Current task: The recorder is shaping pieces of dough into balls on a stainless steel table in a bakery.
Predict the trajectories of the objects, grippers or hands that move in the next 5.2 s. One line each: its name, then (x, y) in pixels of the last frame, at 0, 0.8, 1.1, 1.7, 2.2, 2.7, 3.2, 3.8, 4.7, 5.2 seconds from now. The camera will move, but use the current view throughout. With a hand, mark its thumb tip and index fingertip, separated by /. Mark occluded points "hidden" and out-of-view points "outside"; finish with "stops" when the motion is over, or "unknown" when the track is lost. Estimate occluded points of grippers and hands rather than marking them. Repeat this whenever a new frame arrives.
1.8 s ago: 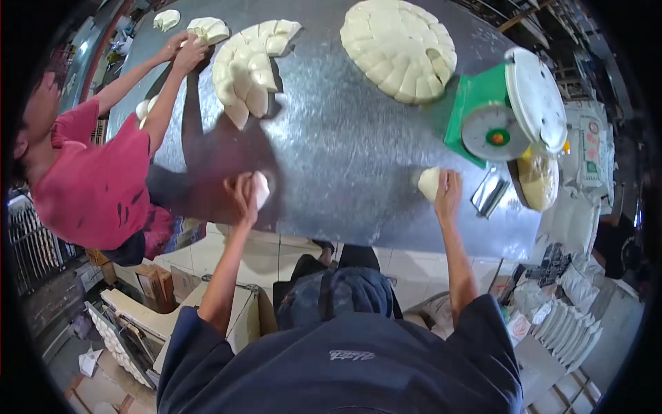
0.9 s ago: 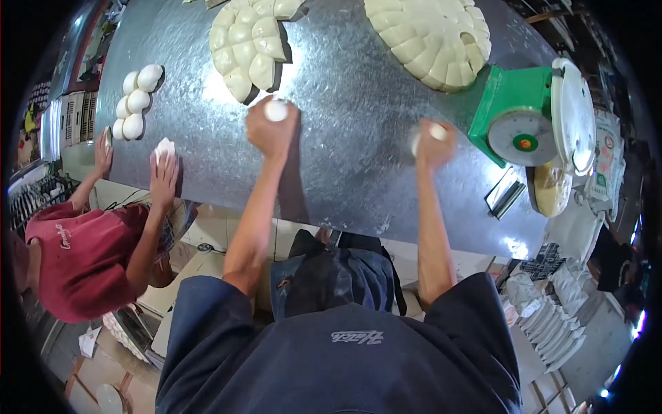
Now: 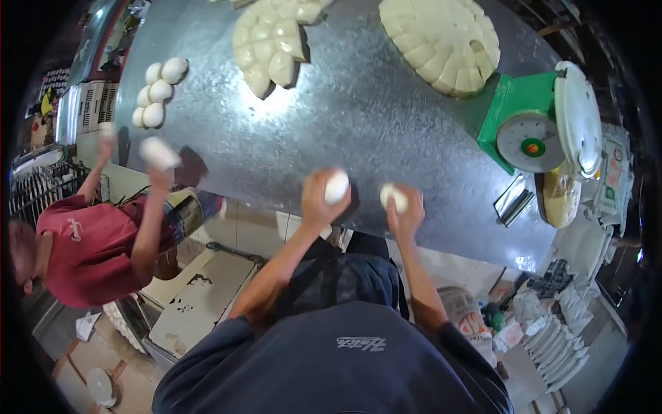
white dough ball: (335, 187) (337, 171) stops
white dough ball: (393, 198) (367, 179) stops
white dough piece: hidden hidden (283, 60) (290, 150) (261, 136) (263, 141) (279, 145) (254, 167) (244, 163) (248, 162)
white dough piece: hidden hidden hidden hidden (276, 78) (432, 186) (435, 159) (443, 192) (461, 194) (461, 194)
left hand: (345, 179)/(336, 160) (323, 172)/(310, 153) (279, 144)/(266, 141) (286, 146)/(276, 132) (252, 69)/(240, 66) (261, 134)/(240, 124) (292, 134)/(284, 136) (272, 167)/(265, 152) (240, 145)/(238, 141) (247, 157)/(236, 149)
right hand: (396, 193)/(403, 182) (374, 159)/(392, 139) (284, 65)/(294, 44) (342, 133)/(356, 116) (276, 90)/(284, 79) (434, 198)/(446, 190) (437, 151)/(444, 161) (448, 189)/(460, 184) (472, 179)/(473, 178) (469, 187)/(476, 187)

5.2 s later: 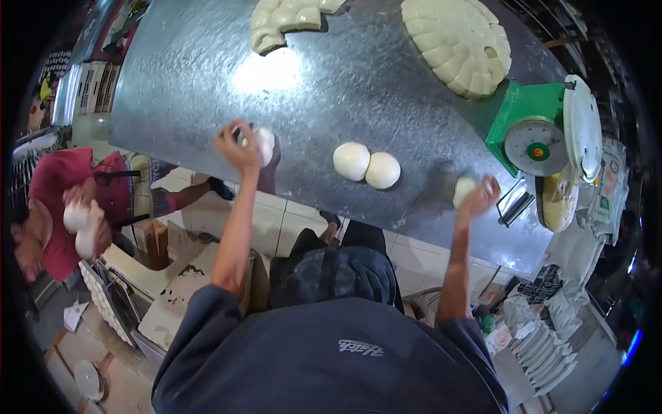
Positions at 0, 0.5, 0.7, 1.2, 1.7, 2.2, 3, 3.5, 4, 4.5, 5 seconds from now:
white dough ball: (352, 161) (352, 161) (352, 161) (352, 161) (355, 149) (205, 235) (189, 377) (182, 366) (171, 354) (200, 259) (169, 142)
white dough ball: (383, 170) (383, 170) (383, 170) (383, 170) (381, 154) (197, 239) (181, 385) (171, 376) (157, 366) (181, 260) (154, 108)
white dough piece: (261, 145) (278, 98) (309, 176) (296, 205) (259, 236) (222, 268) (200, 395) (191, 384) (181, 377) (218, 297) (172, 173)
white dough piece: (467, 193) (461, 154) (411, 206) (404, 222) (379, 184) (246, 228) (201, 373) (190, 366) (185, 356) (251, 260) (224, 139)
left hand: (257, 141)/(245, 133) (285, 99)/(273, 92) (310, 169)/(300, 157) (321, 201)/(295, 178) (366, 157)/(340, 148) (215, 235)/(206, 237) (190, 381)/(188, 379) (185, 368)/(182, 364) (174, 360)/(168, 352) (210, 265)/(193, 248) (173, 149)/(165, 137)
right hand: (475, 186)/(482, 187) (451, 152)/(461, 151) (415, 203)/(423, 195) (382, 220)/(410, 208) (388, 155)/(398, 152) (216, 198)/(222, 188) (180, 360)/(179, 346) (169, 356)/(172, 343) (165, 340)/(165, 322) (224, 217)/(226, 197) (220, 95)/(222, 86)

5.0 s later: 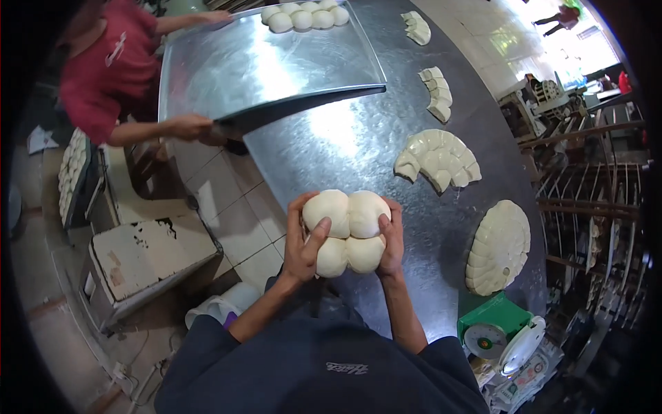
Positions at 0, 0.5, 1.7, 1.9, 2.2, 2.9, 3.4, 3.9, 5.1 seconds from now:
white dough ball: (327, 213) (378, 37) hidden hidden hidden hidden hidden hidden hidden
white dough ball: (368, 214) (403, 53) hidden hidden hidden hidden hidden hidden hidden
white dough piece: (330, 256) (347, 57) hidden hidden hidden hidden hidden hidden hidden
white dough piece: (365, 254) (376, 80) hidden hidden hidden hidden hidden hidden hidden
white dough piece: hidden hidden (377, 137) (340, 163) (372, 144) (342, 167) (334, 142) (335, 166) (305, 224)
white dough piece: hidden hidden (422, 268) (424, 269) (443, 247) (394, 277) (398, 287) (399, 283) (297, 244)
left hand: (328, 223)/(319, 196) (327, 24)/(323, 10) (376, 144)/(383, 132) (336, 181)/(340, 166) (375, 151)/(364, 145) (344, 169)/(352, 149) (352, 144)/(351, 130) (334, 168)/(339, 158) (307, 225)/(326, 204)
right hand: (382, 218)/(379, 201) (415, 63)/(410, 62) (420, 271)/(423, 277) (413, 268)/(432, 278) (450, 245)/(446, 252) (392, 269)/(396, 277) (409, 270)/(414, 274) (396, 277)/(405, 284) (286, 230)/(320, 224)

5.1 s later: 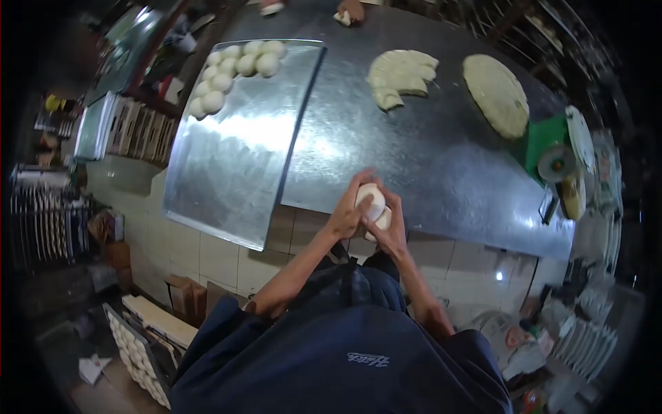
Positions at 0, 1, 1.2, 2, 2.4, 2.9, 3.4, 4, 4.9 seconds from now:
white dough piece: hidden (397, 92) (427, 121) (472, 165) (464, 164) (440, 194) (456, 178) (464, 205) (481, 196)
white dough piece: hidden hidden hidden (375, 157) (352, 146) (355, 165) (345, 144) (325, 158) (333, 127)
left hand: (374, 198)/(369, 172) (387, 105)/(376, 86) (381, 108)/(379, 89) (370, 157)/(361, 149) (367, 151)/(354, 143) (360, 166)/(349, 166) (355, 130)/(339, 132) (333, 160)/(321, 152) (346, 127)/(331, 114)
right hand: (361, 222)/(380, 190) (409, 92)/(425, 94) (420, 127)/(428, 123) (383, 89)/(384, 79) (454, 161)/(474, 163) (433, 196)/(443, 198) (453, 172)/(461, 175) (463, 204)/(465, 206) (484, 189)/(491, 194)

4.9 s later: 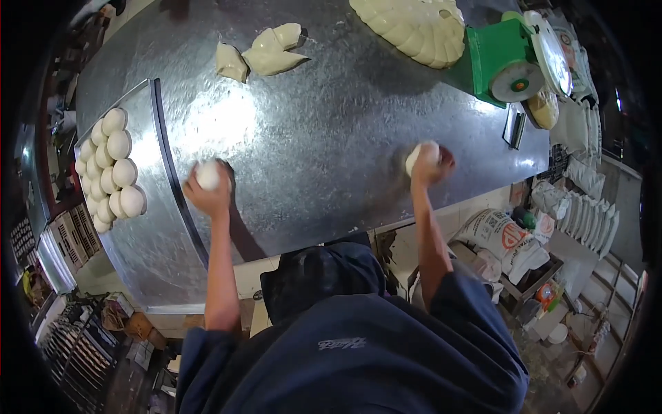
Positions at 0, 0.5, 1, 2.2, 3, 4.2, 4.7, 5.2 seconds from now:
white dough piece: (422, 158) (357, 225) (311, 233) hidden hidden hidden hidden hidden
white dough piece: (210, 175) (287, 222) (278, 244) hidden hidden hidden hidden hidden
white dough piece: (231, 62) (231, 62) (231, 62) (257, 67) hidden (251, 219) (218, 189) (245, 196)
white dough piece: hidden (273, 51) (273, 51) (273, 47) (375, 126) (394, 188) (416, 140) (384, 162)
left hand: (223, 162)/(200, 161) (298, 213)/(285, 202) (296, 245)/(256, 223) (278, 77)/(257, 71) (255, 122)/(245, 134) (262, 210)/(257, 211) (212, 173)/(202, 172) (241, 186)/(225, 182)
right hand: (425, 143)/(435, 146) (351, 210)/(350, 199) (312, 235)/(325, 207) (263, 42)/(282, 30) (365, 118)/(375, 114) (393, 186)/(402, 184) (420, 125)/(424, 128) (384, 161)/(395, 156)

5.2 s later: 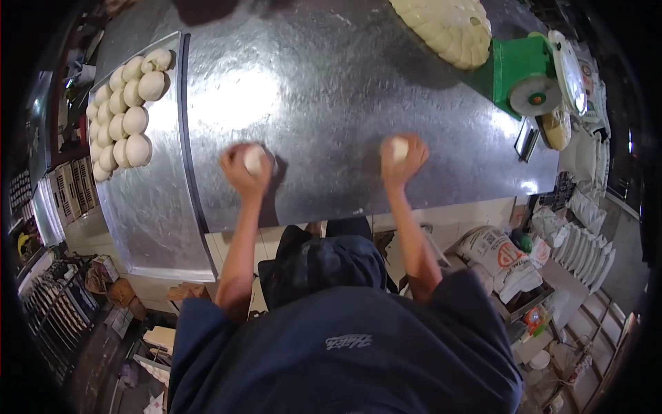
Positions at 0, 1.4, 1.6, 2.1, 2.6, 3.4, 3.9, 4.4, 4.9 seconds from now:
white dough piece: (254, 159) (231, 271) (183, 280) (195, 268) stops
white dough piece: (398, 149) (226, 251) (170, 265) (187, 251) stops
round scored dough slab: (444, 27) (444, 27) (444, 27) (444, 27) (440, 17) (452, 19) (446, 14) (433, 38) (433, 38)
white dough piece: hidden hidden hidden hidden hidden (427, 121) (413, 108) (380, 204) (311, 259)
white dough piece: hidden hidden hidden hidden hidden hidden (443, 87) (409, 189) (470, 159)
left hand: (252, 149)/(236, 143) (249, 265)/(206, 247) (193, 271)/(164, 263) (216, 193)/(200, 186) (396, 39)/(382, 27) (435, 111)/(427, 115) (424, 109)/(411, 118) (384, 200)/(378, 198) (308, 273)/(304, 233)
right hand: (398, 149)/(410, 145) (251, 258)/(245, 226) (260, 219)/(261, 206) (422, 67)/(429, 73) (459, 68)/(471, 81) (465, 137)/(467, 133) (457, 83)/(454, 90) (409, 194)/(421, 199) (488, 150)/(488, 157)

